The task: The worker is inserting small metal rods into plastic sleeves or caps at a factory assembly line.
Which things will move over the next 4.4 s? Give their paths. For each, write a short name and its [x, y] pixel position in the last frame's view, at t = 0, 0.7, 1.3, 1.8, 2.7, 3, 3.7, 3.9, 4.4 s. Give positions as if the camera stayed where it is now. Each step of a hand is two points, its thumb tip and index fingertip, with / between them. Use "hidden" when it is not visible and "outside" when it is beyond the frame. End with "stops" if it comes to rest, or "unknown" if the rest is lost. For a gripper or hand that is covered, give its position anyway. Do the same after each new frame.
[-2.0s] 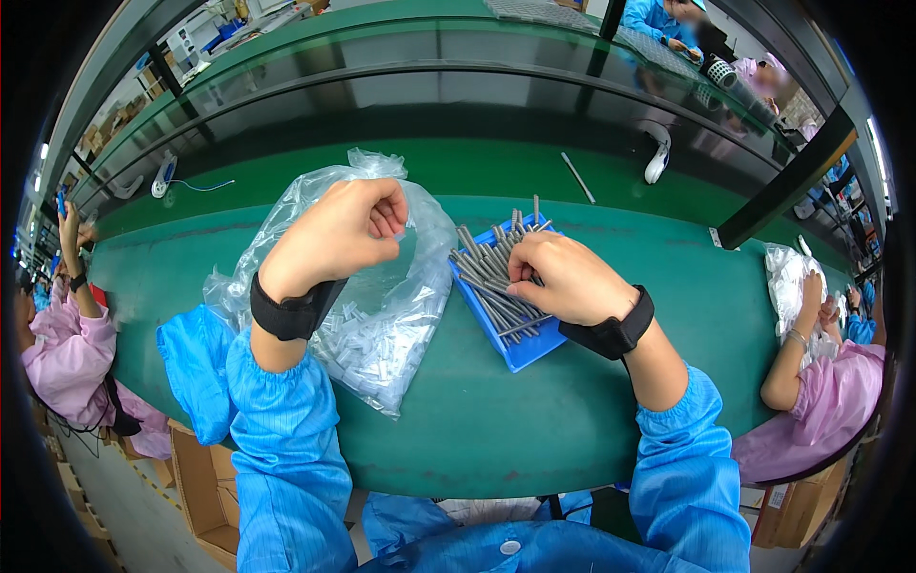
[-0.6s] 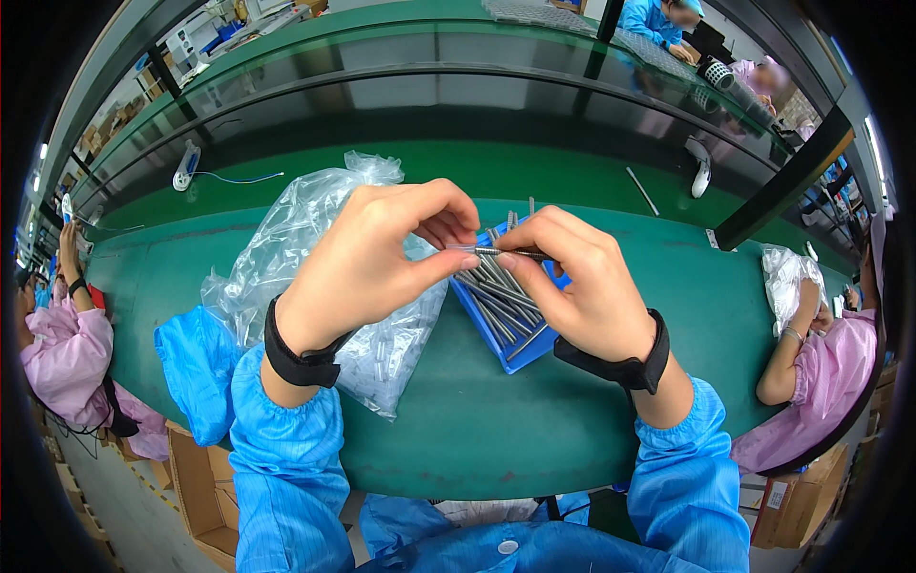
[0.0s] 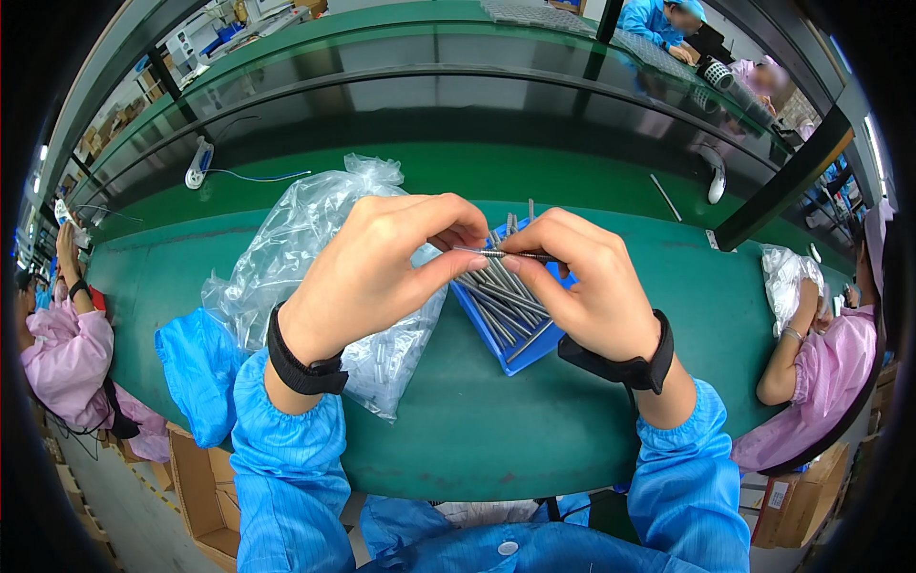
flexible metal rod: [521, 255] [538, 230] [533, 234] [525, 229] [503, 241] [502, 240] [505, 260] [504, 227] [502, 248]
clear plastic sleeve: [472, 252] [485, 210] [491, 201] [494, 196] [475, 183] [462, 194] [462, 195] [457, 197] [469, 198]
left hand: [476, 264]/[478, 234] [480, 213]/[472, 187] [493, 217]/[479, 185] [494, 217]/[480, 181] [479, 202]/[465, 160] [474, 198]/[476, 166] [478, 199]/[513, 195] [472, 193]/[488, 178] [481, 203]/[516, 201]
right hand: [517, 265]/[518, 255] [527, 236]/[527, 218] [519, 235]/[526, 220] [516, 240]/[528, 197] [515, 257]/[507, 250] [497, 256]/[503, 245] [516, 254]/[501, 249] [500, 243]/[513, 233] [509, 254]/[497, 239]

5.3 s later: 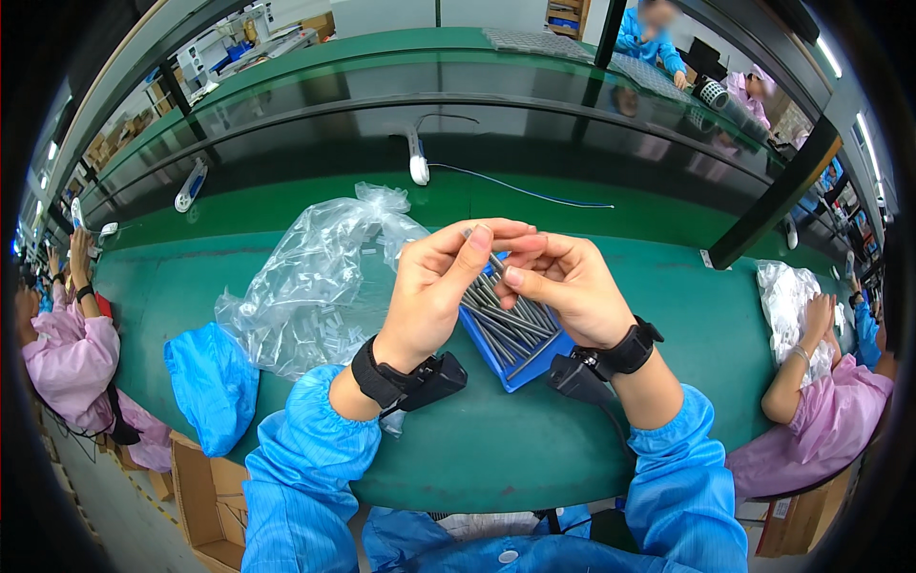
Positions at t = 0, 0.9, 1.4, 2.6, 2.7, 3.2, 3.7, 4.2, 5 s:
flexible metal rod: [501, 269] [519, 297] [522, 249] [548, 252] [548, 251] [527, 245] [491, 238] [489, 244] [483, 246]
clear plastic sleeve: [469, 235] [488, 260] [515, 211] [627, 245] [623, 243] [597, 249] hidden hidden hidden
clear plastic sleeve: hidden hidden hidden [453, 265] [455, 265] [447, 246] [439, 197] [449, 202] [449, 192]
left hand: [479, 227]/[515, 225] [502, 257]/[552, 236] [374, 266]/[377, 263] [446, 274]/[446, 256] [448, 275]/[448, 256] [439, 254]/[443, 236] [449, 200]/[437, 175] [457, 215]/[446, 186] [449, 204]/[450, 176]
right hand: [508, 273]/[501, 264] [527, 283]/[495, 284] [525, 245]/[505, 234] [564, 265]/[587, 234] [562, 264]/[585, 234] [554, 259]/[561, 239] [510, 275]/[519, 253] [502, 277]/[509, 262] [497, 281]/[500, 280]

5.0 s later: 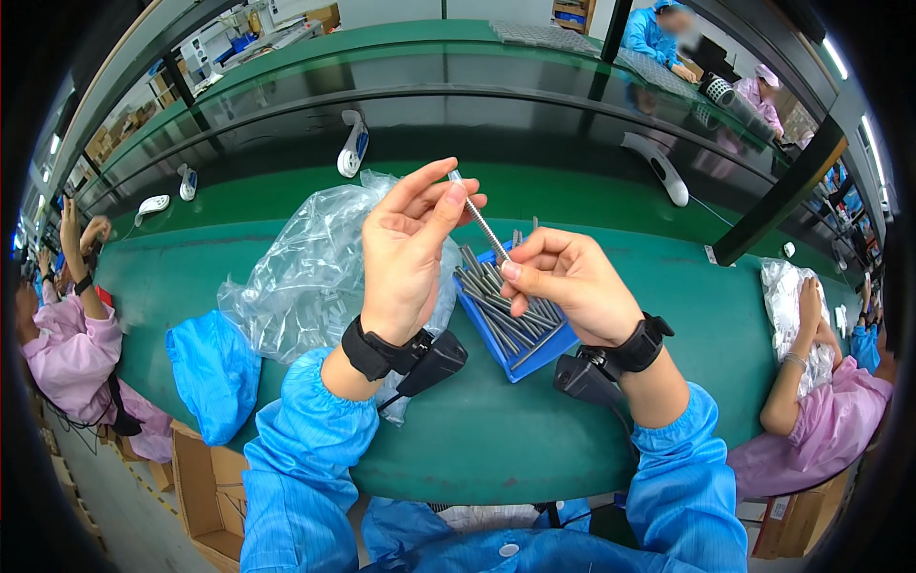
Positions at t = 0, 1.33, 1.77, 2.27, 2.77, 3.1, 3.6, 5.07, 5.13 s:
flexible metal rod: [490, 233] [477, 252] [485, 250] [489, 269] [490, 261] [548, 189] [583, 202] stops
clear plastic sleeve: [457, 179] [449, 197] [456, 214] [462, 215] [458, 216] [533, 143] hidden hidden hidden
left hand: [456, 191]/[457, 164] [435, 194]/[476, 229] [436, 195]/[481, 193] [464, 220]/[507, 234] [473, 218]/[502, 218] [369, 140]/[400, 141] [391, 245]/[391, 235] [403, 232]/[413, 221] [407, 231]/[415, 221]
right hand: [503, 269]/[506, 269] [492, 285]/[486, 291] [491, 277]/[498, 274] [503, 287]/[479, 291] [498, 279]/[493, 283] [562, 197]/[540, 208] [521, 180]/[520, 185] [519, 311]/[524, 296] [519, 305]/[525, 290]

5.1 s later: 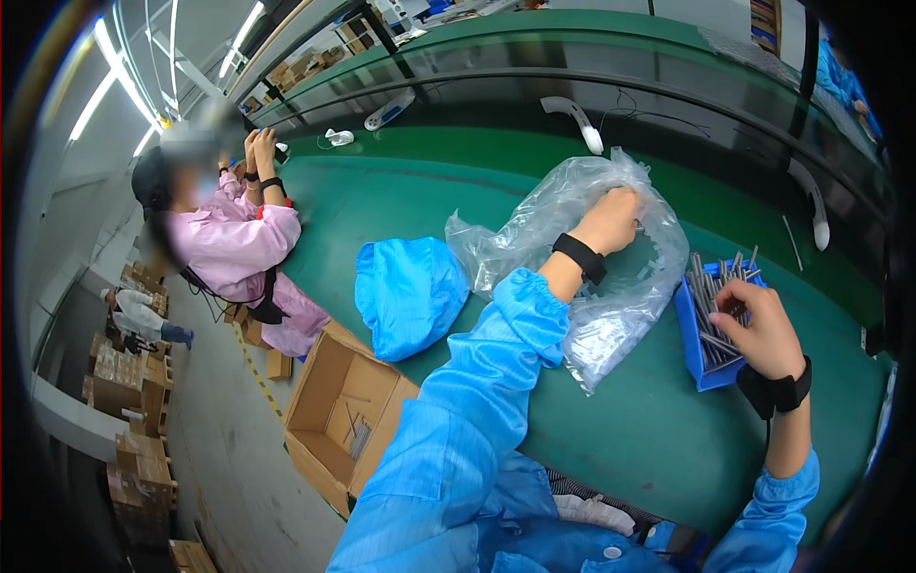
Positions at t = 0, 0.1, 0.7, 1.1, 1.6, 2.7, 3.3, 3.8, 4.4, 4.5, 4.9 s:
flexible metal rod: hidden hidden [766, 289] [758, 287] [768, 287] [762, 282] [755, 268] [749, 270] [749, 274] [748, 275] [755, 290]
clear plastic sleeve: hidden hidden hidden [700, 251] [738, 270] [741, 270] [733, 225] [740, 234] stops
left hand: [627, 219]/[637, 212] [631, 219]/[640, 212] [622, 231]/[628, 222] [697, 256]/[705, 235] [727, 271]/[740, 245] [732, 272]/[742, 248] [736, 238]/[731, 212] [735, 245]/[734, 219] [734, 244]/[729, 221] [735, 245]/[729, 221] [741, 252]/[737, 220]
right hand: [717, 326]/[725, 313] [721, 319]/[730, 308] [764, 301]/[758, 281] [766, 302]/[761, 279] [771, 299]/[780, 283] [761, 296]/[769, 281] [749, 282]/[755, 257] [743, 280]/[746, 265] [740, 283]/[750, 277] [740, 284]/[750, 278] [762, 285]/[746, 288]

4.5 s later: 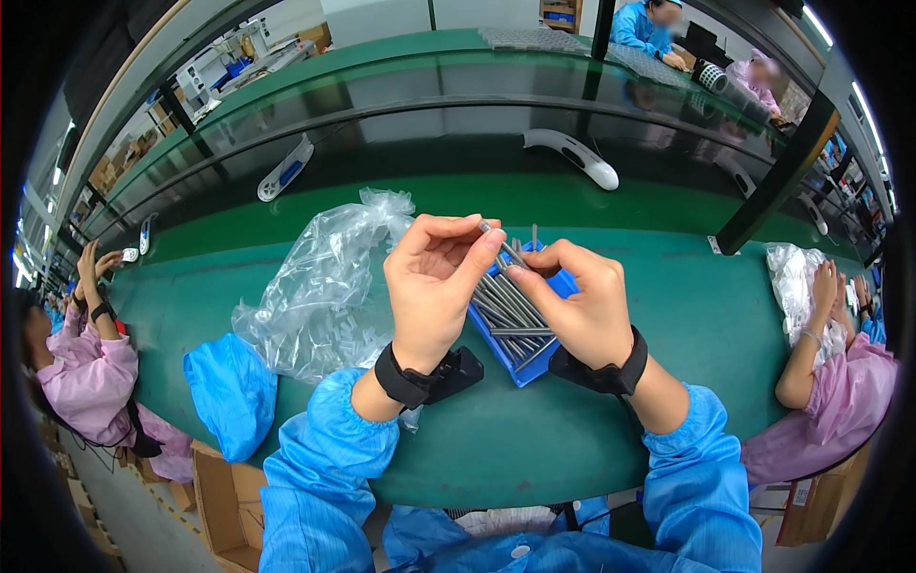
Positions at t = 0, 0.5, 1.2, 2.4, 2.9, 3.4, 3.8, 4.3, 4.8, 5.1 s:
flexible metal rod: [521, 264] [528, 278] [516, 273] [536, 253] [537, 254] [533, 256] [535, 250] [535, 250] [536, 247] [522, 242]
clear plastic sleeve: [488, 229] [490, 228] [484, 231] [563, 206] [597, 241] [592, 253] [592, 244] [593, 242] [593, 232] [580, 251]
clear plastic sleeve: hidden hidden hidden [378, 272] [458, 274] [461, 266] [462, 261] [463, 263] [466, 266] [456, 235]
left hand: [491, 242]/[476, 221] [497, 248]/[482, 218] [492, 243]/[481, 222] [375, 283]/[374, 270] [450, 288]/[449, 273] [459, 283]/[458, 268] [462, 275]/[459, 260] [463, 276]/[462, 261] [463, 277]/[465, 260] [453, 251]/[460, 235]
right hand: [516, 275]/[528, 264] [534, 270]/[520, 278] [524, 274]/[514, 279] [536, 255]/[539, 237] [544, 263]/[557, 237] [539, 267]/[551, 242] [541, 261]/[552, 239] [544, 259]/[553, 236] [548, 251]/[555, 228] [545, 256]/[553, 247]

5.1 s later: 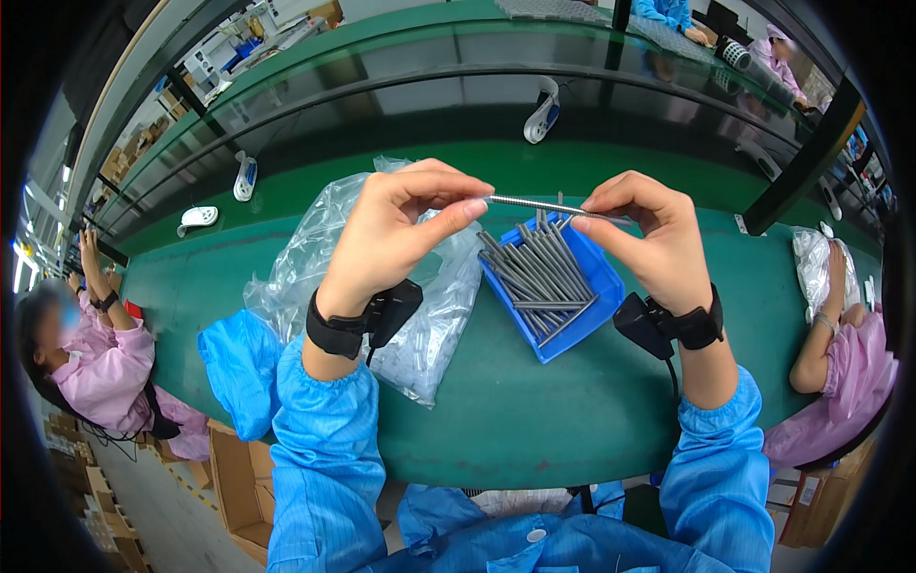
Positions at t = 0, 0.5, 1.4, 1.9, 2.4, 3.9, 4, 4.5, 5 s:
flexible metal rod: [555, 208] [520, 205] [522, 211] [510, 219] [500, 209] [521, 271] [522, 272] [591, 139] [607, 169]
clear plastic sleeve: [484, 199] [470, 168] [471, 176] [465, 189] [465, 175] [496, 217] [499, 219] [569, 108] hidden
left hand: [481, 216]/[487, 199] [474, 174]/[463, 155] [480, 187]/[465, 166] [460, 175]/[480, 159] [448, 168]/[505, 166] [485, 217]/[524, 225] [487, 222]/[527, 231] [424, 220]/[423, 212] [391, 278]/[393, 269]
right hand: [580, 224]/[588, 214] [550, 232]/[564, 230] [546, 234]/[562, 233] [529, 245]/[541, 243] [524, 241]/[524, 241] [543, 285]/[537, 288] [546, 287]/[537, 292] [609, 131]/[603, 134] [564, 229]/[561, 226]

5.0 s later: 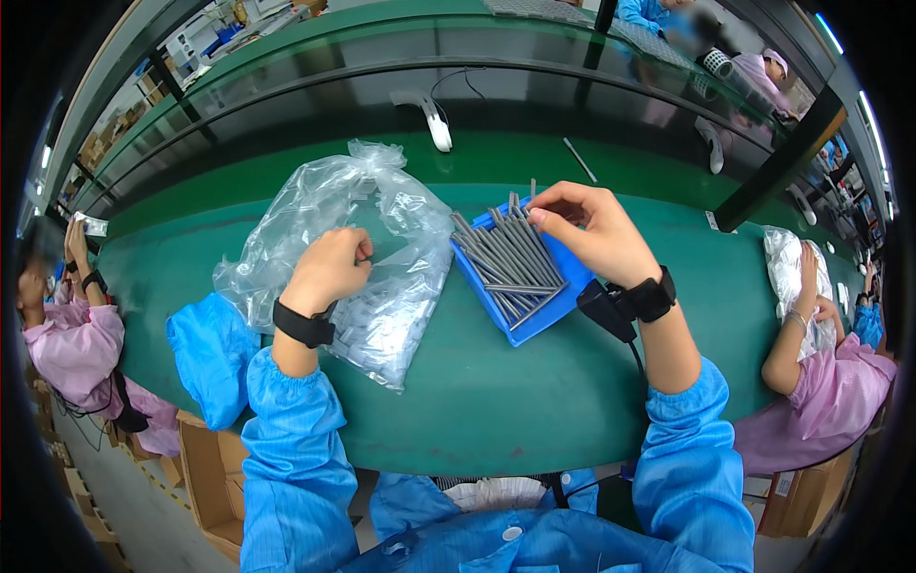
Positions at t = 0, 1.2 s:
left hand: [361, 263]/[363, 255] [390, 224]/[389, 213]
right hand: [535, 214]/[532, 212] [543, 295]/[545, 286]

